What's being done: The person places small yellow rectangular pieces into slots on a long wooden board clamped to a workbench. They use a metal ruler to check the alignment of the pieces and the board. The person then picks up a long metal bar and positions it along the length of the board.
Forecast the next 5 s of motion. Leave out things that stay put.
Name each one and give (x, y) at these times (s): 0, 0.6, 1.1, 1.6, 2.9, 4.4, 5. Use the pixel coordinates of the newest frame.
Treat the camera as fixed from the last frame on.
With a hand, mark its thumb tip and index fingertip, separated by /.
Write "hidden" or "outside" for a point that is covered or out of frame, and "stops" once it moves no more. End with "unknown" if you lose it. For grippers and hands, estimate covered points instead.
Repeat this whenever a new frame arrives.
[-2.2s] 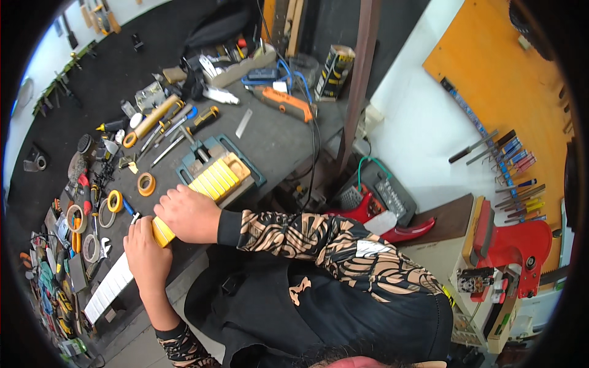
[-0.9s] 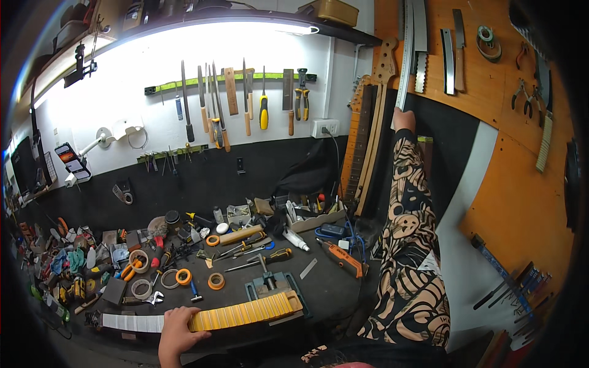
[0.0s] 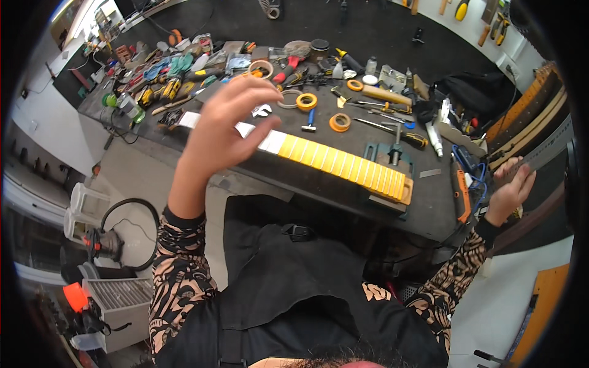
long metal ruler: (543, 155) (280, 92) (289, 127) (300, 157) (302, 162) (295, 97) (295, 97)
left hand: (270, 123)/(278, 99) (234, 108)/(232, 83) (252, 129)/(246, 125) (243, 135)/(238, 130) (243, 138)/(239, 133) (285, 85)/(283, 82) (303, 122)/(305, 119)
right hand: (527, 163)/(519, 156) (433, 184)/(433, 185) (433, 190)/(433, 190) (425, 197)/(429, 196) (419, 201)/(426, 185) (438, 191)/(437, 188) (431, 189)/(430, 185)

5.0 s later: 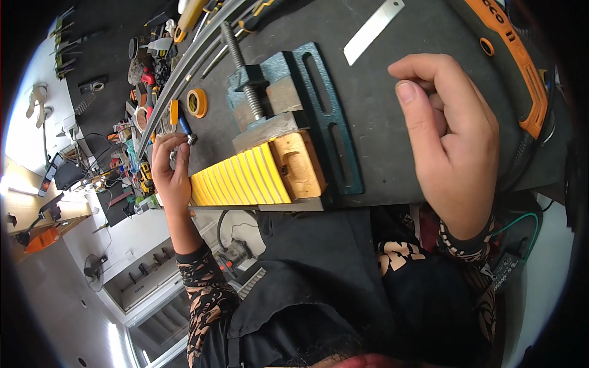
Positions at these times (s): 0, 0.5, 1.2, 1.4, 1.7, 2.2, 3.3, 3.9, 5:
metal hex key: hidden hidden hidden hidden (78, 16) (78, 16) (62, 33) (127, 32) (323, 166)
left hand: (186, 145)/(184, 140) (198, 193)/(187, 180) (212, 189)/(197, 181) (214, 190)/(198, 182) (216, 190)/(200, 182) (215, 191)/(199, 182) (215, 191)/(198, 182) (214, 190)/(197, 182) (197, 188)/(180, 186)
right hand: (411, 84)/(402, 71) (327, 40)/(323, 37) (96, 39)/(101, 12) (96, 42)/(99, 13) (102, 35)/(103, 10) (97, 38)/(102, 10) unknown

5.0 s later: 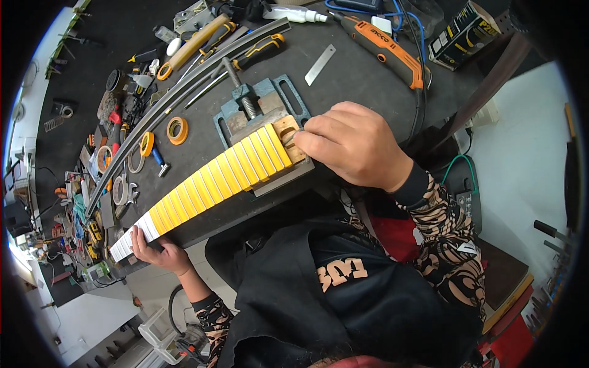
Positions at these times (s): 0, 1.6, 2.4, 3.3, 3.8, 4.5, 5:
long metal ruler: (152, 112) (152, 112) (152, 112) (147, 86) (194, 149) (205, 158) (204, 161)
metal hex key: (294, 137) (318, 151) (300, 110) (297, 111) hidden hidden hidden
left hand: (154, 235)/(138, 229) (276, 179)/(248, 132) (287, 167)/(261, 125) (99, 210)/(76, 203) (146, 216)/(139, 219) (155, 220)/(146, 222) (154, 220)/(146, 220)
right hand: (312, 149)/(300, 139) (317, 165)/(310, 139) (281, 82)/(294, 90) (178, 44)/(166, 24) (278, 120)/(288, 111) (286, 129)/(281, 123) (283, 133)/(277, 126)

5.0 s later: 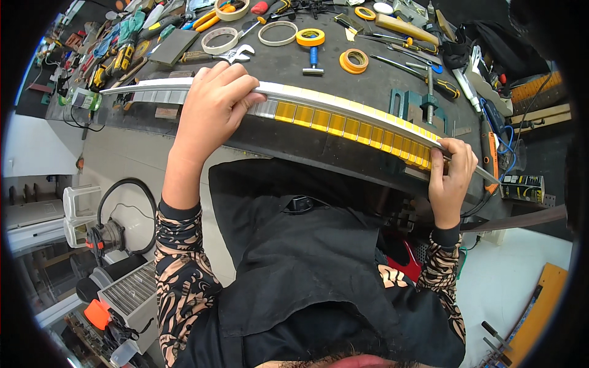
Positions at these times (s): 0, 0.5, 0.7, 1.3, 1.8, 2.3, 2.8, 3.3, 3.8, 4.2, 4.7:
long metal ruler: (294, 96) (289, 94) (287, 94) (287, 94) (287, 94) (288, 93) (288, 92) (286, 93) (289, 87) (309, 29) (309, 29)
left hand: (259, 97)/(250, 89) (249, 96)/(240, 90) (197, 90)/(190, 82) (181, 90)/(173, 86) (181, 90)/(172, 87) (181, 89)/(173, 85) (131, 94)/(141, 78) (130, 92)/(140, 78) (128, 84)/(134, 75) (202, 56)/(205, 38) (288, 95)/(285, 87)
right hand: (436, 149)/(441, 144) (421, 141)/(421, 130) (422, 141)/(421, 129) (422, 142)/(422, 128) (423, 142)/(422, 129) (424, 141)/(422, 128) (424, 141)/(423, 126) (424, 142)/(424, 129) (428, 123)/(425, 109) (456, 134)/(455, 138) (448, 145)/(452, 155)

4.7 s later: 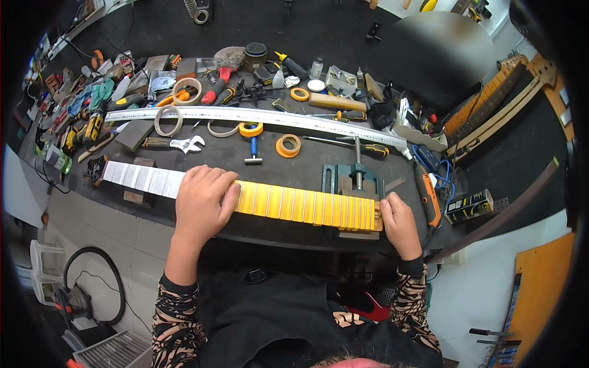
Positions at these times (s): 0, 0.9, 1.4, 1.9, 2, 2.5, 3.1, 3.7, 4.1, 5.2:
metal hex key: (382, 212) (378, 213) (400, 206) (343, 90) (311, 26) outside hidden hidden hidden hidden
left hand: (234, 185)/(231, 178) (225, 181)/(226, 177) (225, 181)/(225, 178) (232, 182)/(232, 180) (233, 182)/(231, 181) (234, 183)/(232, 182) (231, 185)/(232, 178) (232, 187)/(231, 176) (231, 187)/(230, 177) (215, 187)/(220, 174)
right hand: (382, 200)/(388, 207) (384, 179)/(381, 193) (402, 180)/(397, 197) (344, 71)/(346, 74) (325, 27)/(326, 29) outside (325, 83)/(323, 82) (308, 77)/(310, 77) (314, 75)/(316, 77) (403, 187)/(400, 190)

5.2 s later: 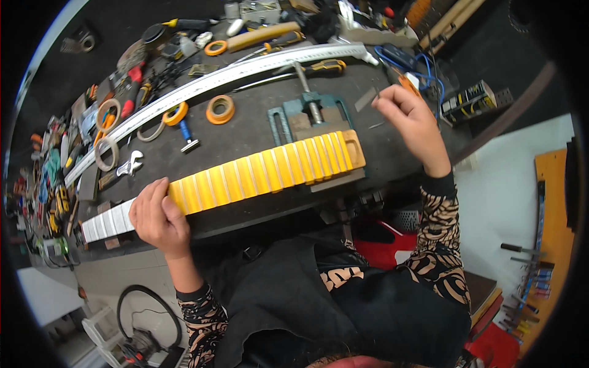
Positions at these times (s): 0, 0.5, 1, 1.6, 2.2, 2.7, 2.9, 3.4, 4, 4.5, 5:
long metal ruler: (179, 94) (179, 94) (179, 94) (179, 94) (179, 94) (179, 94) (176, 92) (192, 53) (193, 150) (198, 161) (196, 162)
metal hex key: (379, 121) (339, 150) (328, 119) (338, 145) (355, 140) (351, 131) (354, 131) (354, 131) hidden hidden hidden
left hand: (165, 196)/(164, 180) (149, 199)/(150, 181) (147, 199)/(149, 182) (153, 198)/(155, 181) (158, 198)/(158, 182) (160, 195)/(161, 181) (165, 188)/(162, 175) (131, 105)/(123, 92) (157, 188)/(148, 188) (154, 197)/(147, 196) (152, 200)/(145, 198)
right hand: (376, 102)/(373, 106) (353, 135)/(352, 132) (342, 124)/(337, 110) (339, 107)/(338, 113) (359, 126)/(355, 123) (351, 103)/(336, 92) (320, 61)/(310, 48) (336, 24)/(339, 16) (407, 119)/(410, 118) (396, 128)/(398, 123) (380, 133)/(382, 129)

